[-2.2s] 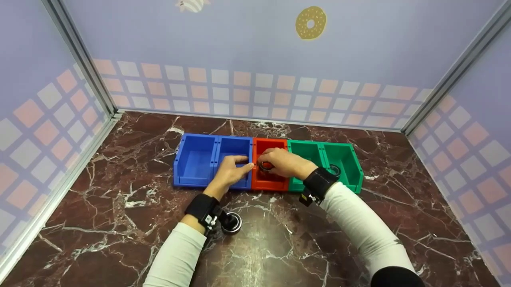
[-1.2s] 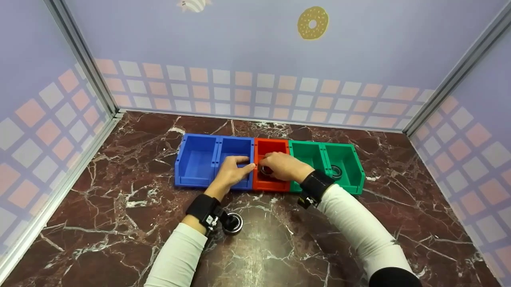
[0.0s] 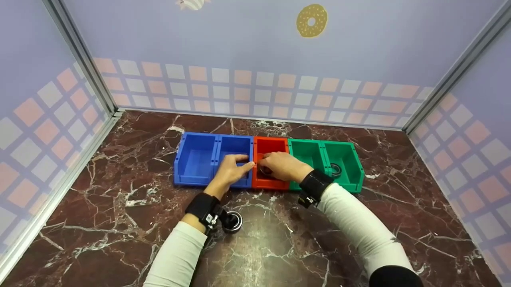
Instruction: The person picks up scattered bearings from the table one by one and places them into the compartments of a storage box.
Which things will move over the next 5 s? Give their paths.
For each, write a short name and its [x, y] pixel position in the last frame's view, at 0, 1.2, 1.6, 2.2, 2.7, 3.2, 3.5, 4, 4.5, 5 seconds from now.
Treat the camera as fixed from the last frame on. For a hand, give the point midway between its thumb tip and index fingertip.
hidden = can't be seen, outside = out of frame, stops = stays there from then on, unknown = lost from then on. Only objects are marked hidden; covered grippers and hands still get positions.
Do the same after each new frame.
left hand: [249, 157] [248, 157] [249, 157] [248, 157] [248, 156] [247, 172] [249, 191] [245, 217] [240, 224] [236, 223]
right hand: [262, 167] [301, 150] [314, 154] [318, 156] stops

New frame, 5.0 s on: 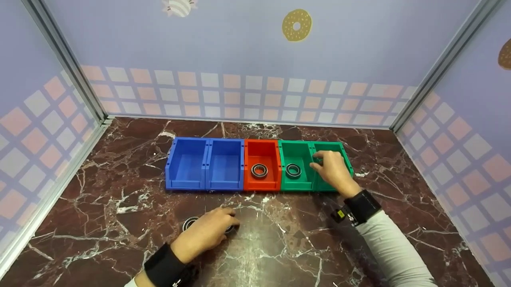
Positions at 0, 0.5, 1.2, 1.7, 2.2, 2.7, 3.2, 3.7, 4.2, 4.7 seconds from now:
black and silver ball bearing: [228, 226] [228, 226] [229, 227] [228, 225] [227, 221] [227, 213] [227, 207] [228, 198] [227, 189] [226, 180]
left hand: [228, 226] [227, 223] [224, 224] [223, 223] [224, 220] [224, 212] [225, 207] [226, 197] [226, 189] [228, 181]

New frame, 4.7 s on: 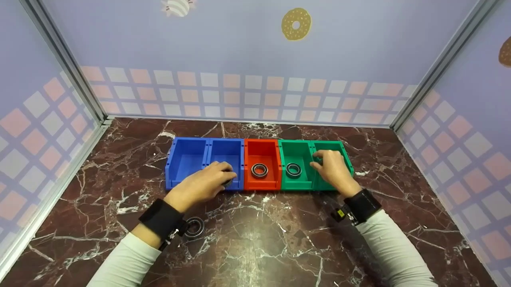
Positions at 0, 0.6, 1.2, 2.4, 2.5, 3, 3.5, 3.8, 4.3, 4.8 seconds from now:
black and silver ball bearing: [226, 180] [226, 169] [226, 163] [229, 163] [229, 163] [230, 165] [231, 169] stops
left hand: [228, 181] [228, 169] [229, 163] [232, 161] [232, 162] [232, 163] [231, 167] stops

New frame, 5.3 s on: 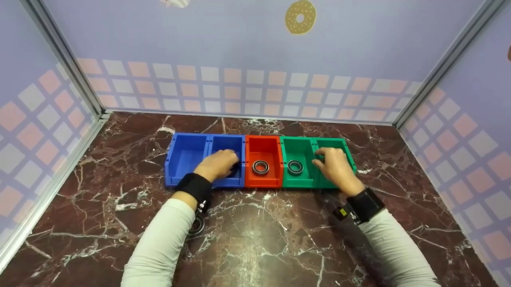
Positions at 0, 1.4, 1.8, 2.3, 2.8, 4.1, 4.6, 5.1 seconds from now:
left hand: [230, 165] [230, 164] [233, 161] [226, 174] [221, 200] [201, 228] stops

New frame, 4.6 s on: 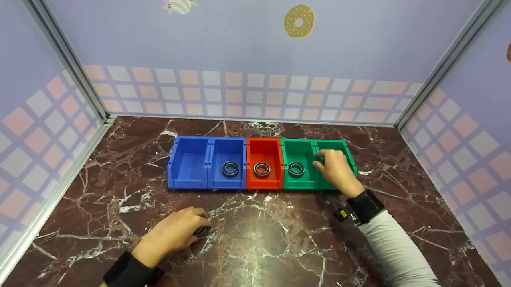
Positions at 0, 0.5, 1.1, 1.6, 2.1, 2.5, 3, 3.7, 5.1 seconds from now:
black and silver ball bearing: [200, 230] [200, 229] [200, 230] [200, 229] [201, 227] [201, 223] [202, 215] [200, 201] [194, 179]
left hand: [200, 230] [200, 229] [200, 230] [199, 230] [200, 227] [199, 223] [201, 217] [202, 202] [199, 177]

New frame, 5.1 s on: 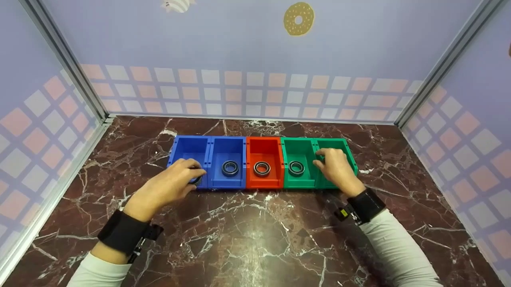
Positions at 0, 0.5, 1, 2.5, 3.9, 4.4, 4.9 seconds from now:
black and silver ball bearing: [193, 179] [191, 174] [191, 169] [191, 165] [196, 168] stops
left hand: [198, 177] [196, 171] [195, 167] [195, 161] [196, 166] stops

